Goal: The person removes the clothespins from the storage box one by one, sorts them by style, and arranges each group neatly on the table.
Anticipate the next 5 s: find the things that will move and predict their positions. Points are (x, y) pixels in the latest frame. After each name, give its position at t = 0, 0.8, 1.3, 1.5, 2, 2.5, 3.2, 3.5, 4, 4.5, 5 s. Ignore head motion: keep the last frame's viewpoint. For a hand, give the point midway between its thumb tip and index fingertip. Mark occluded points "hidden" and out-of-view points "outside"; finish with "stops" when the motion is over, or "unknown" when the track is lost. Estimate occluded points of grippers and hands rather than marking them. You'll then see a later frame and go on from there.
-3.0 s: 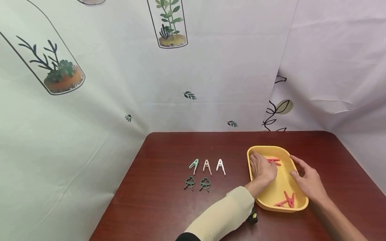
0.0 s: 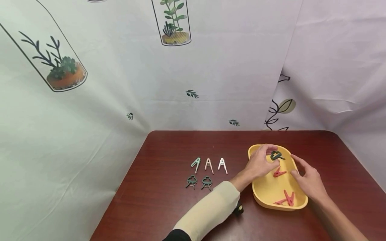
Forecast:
dark green ring clip: (276, 155) (259, 153) (242, 157) (238, 161) (229, 172) (223, 177) (222, 181) stops
left hand: (279, 156) (260, 153) (242, 157) (236, 160) (227, 171) (221, 177) (222, 182) (222, 181) (221, 176) (226, 163) (243, 158)

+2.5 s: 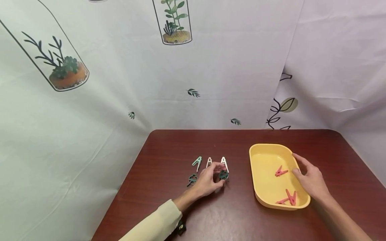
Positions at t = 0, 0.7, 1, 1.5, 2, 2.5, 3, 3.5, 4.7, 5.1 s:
left hand: (222, 176) (223, 181) (223, 180) (222, 175) (227, 161) (244, 157) (264, 161) (272, 161) (281, 167) (282, 168)

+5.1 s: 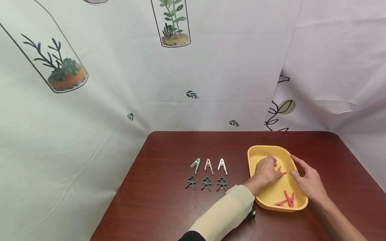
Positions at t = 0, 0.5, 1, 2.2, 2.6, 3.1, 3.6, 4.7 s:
red clothespin: (280, 173) (280, 172) (281, 170) (279, 160) (274, 158) (257, 161) (241, 169) (226, 198)
left hand: (281, 170) (281, 172) (280, 171) (282, 160) (275, 157) (258, 161) (242, 169) (224, 198)

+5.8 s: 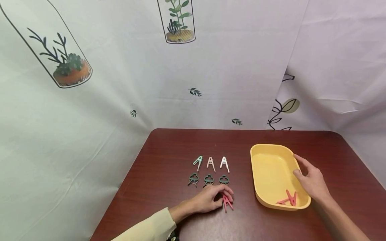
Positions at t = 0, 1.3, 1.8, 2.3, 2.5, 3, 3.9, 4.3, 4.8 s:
left hand: (227, 200) (232, 182) (256, 175) (273, 183) (278, 184) (289, 188) (292, 196) (294, 196) (294, 193)

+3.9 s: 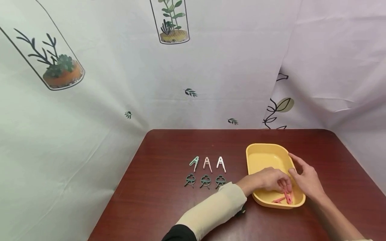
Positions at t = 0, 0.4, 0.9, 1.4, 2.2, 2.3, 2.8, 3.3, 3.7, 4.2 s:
red clothespin: (288, 197) (290, 196) (290, 194) (283, 183) (265, 164) (260, 161) (239, 161) (217, 172) (209, 185) (204, 194)
left hand: (288, 194) (290, 194) (289, 191) (279, 181) (258, 164) (254, 161) (232, 163) (210, 175) (201, 189) (196, 197)

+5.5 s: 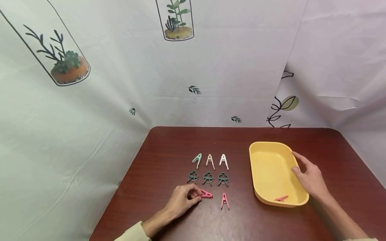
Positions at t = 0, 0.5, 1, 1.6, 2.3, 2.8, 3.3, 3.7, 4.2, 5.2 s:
left hand: (198, 199) (198, 189) (200, 191) (199, 199) (208, 196) (208, 199) (207, 198) (219, 173) (258, 172) (290, 191)

